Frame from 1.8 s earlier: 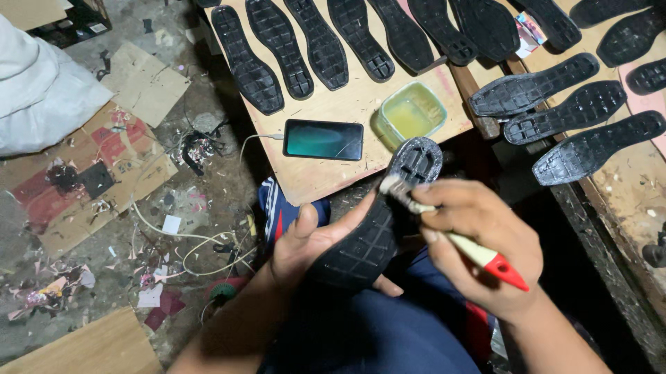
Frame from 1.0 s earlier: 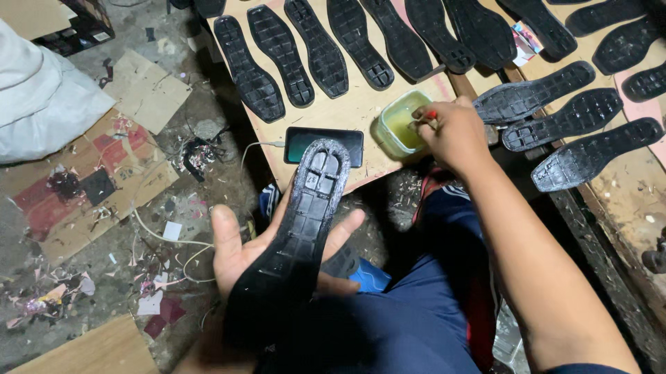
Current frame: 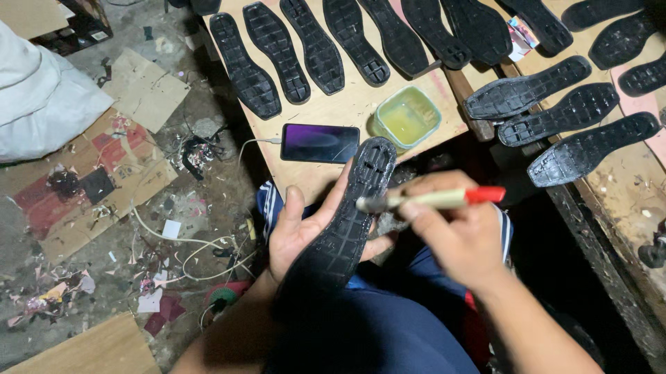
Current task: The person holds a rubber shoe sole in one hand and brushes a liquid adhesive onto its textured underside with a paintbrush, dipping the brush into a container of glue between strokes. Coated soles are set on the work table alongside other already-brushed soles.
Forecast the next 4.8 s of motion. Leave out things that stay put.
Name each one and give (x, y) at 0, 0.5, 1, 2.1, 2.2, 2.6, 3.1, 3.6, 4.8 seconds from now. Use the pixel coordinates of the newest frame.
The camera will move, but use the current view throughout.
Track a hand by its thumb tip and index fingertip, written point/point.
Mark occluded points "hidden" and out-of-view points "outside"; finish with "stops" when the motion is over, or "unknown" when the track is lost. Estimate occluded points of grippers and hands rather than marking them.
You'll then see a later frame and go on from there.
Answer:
paintbrush with red-tipped cream handle: (432, 199) (420, 240) (474, 181) (490, 212) (474, 212) (456, 225) (450, 245) (442, 252) (459, 186)
black rubber shoe sole: (338, 234) (343, 242) (350, 247) (333, 251) (335, 250) (334, 250) (334, 245) (327, 235) (343, 193)
left hand: (287, 184)/(361, 163) (294, 192)/(374, 175) (294, 217)/(379, 185) (265, 220)/(368, 191) (265, 219)/(367, 189) (268, 227)/(368, 189) (265, 220)/(363, 184) (268, 190)/(355, 178) (279, 167)/(361, 150)
right hand: (404, 217)/(408, 200) (400, 238)/(406, 224) (444, 181)/(457, 166) (459, 212)/(468, 200) (449, 214)/(459, 202) (429, 221)/(442, 208) (417, 234)/(427, 225) (411, 238)/(419, 228) (439, 200)/(437, 185)

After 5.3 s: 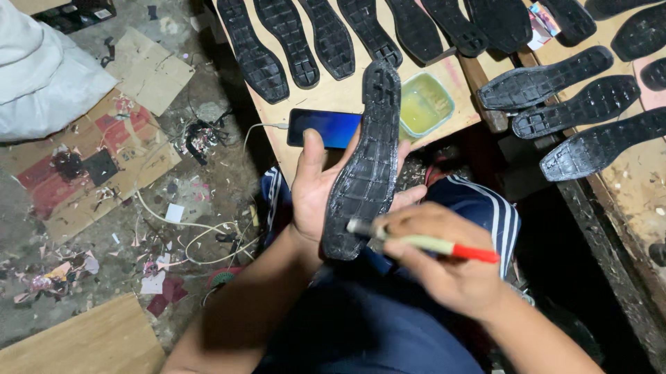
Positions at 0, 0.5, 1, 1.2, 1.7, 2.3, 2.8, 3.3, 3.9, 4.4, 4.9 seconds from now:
paintbrush with red-tipped cream handle: (423, 242) (488, 186) (461, 260) (429, 277) (433, 294) (435, 261) (430, 299) (460, 276) (448, 233) (434, 255) (515, 290)
black rubber shoe sole: (368, 166) (381, 167) (372, 148) (367, 142) (369, 127) (396, 144) (393, 144) (377, 130) (390, 155) (400, 176) (360, 173)
left hand: (304, 130)/(384, 117) (310, 131)/(394, 124) (296, 116)/(378, 100) (291, 111)/(372, 85) (296, 99)/(369, 70) (327, 108)/(401, 81) (325, 107)/(402, 83) (303, 96)/(386, 72) (321, 123)/(395, 96) (323, 145)/(404, 124) (251, 143)/(378, 119)
right hand: (390, 246)/(395, 232) (450, 189)/(458, 177) (422, 248)/(430, 228) (400, 262)/(404, 245) (404, 286)/(404, 261) (411, 258)/(413, 238) (401, 287)/(400, 274) (436, 271)/(433, 258) (424, 232)/(428, 219) (408, 253)/(413, 236) (483, 286)/(488, 272)

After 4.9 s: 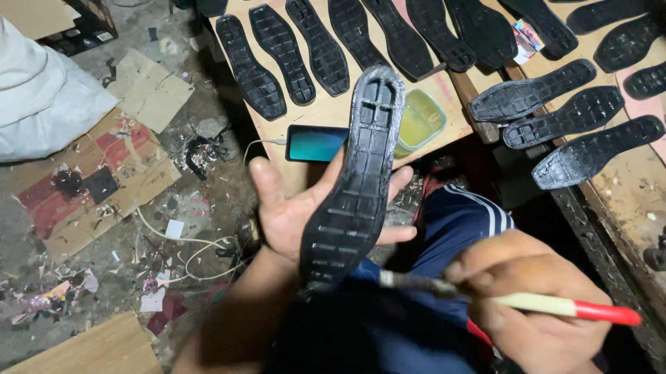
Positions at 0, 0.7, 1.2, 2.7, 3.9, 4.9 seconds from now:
paintbrush with red-tipped cream handle: (510, 299) (403, 268) (415, 274) (479, 216) (495, 251) (605, 236)
black rubber shoe sole: (356, 187) (370, 199) (370, 217) (404, 247) (458, 229) (627, 183)
left hand: (250, 161)/(372, 135) (292, 168)/(389, 150) (291, 191)/(393, 184) (361, 176)/(446, 213) (365, 134)/(431, 143) (299, 203)/(346, 205)
right hand: (479, 296)/(483, 282) (390, 276)/(386, 254) (397, 270)/(399, 251) (519, 182)/(459, 171) (560, 269)/(453, 201) outside/(633, 196)

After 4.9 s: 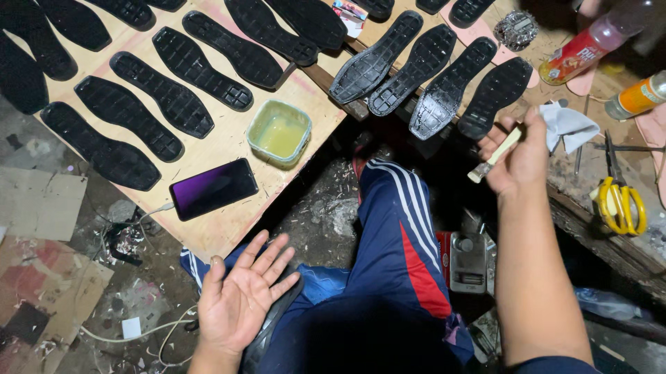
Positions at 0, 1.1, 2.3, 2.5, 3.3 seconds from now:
paintbrush with red-tipped cream handle: (497, 153) (432, 153) (318, 116) (330, 122) (352, 225)
black rubber shoe sole: hidden (276, 302) (222, 308) (220, 274) (238, 226)
left hand: (214, 257)/(268, 233) (288, 328)/(247, 281) (191, 305)/(209, 255) (196, 273)/(192, 224) (231, 253)/(197, 167)
right hand: (541, 90)/(502, 109) (452, 140)/(429, 141) (313, 128)/(310, 117) (325, 134)/(321, 121) (335, 242)/(329, 231)

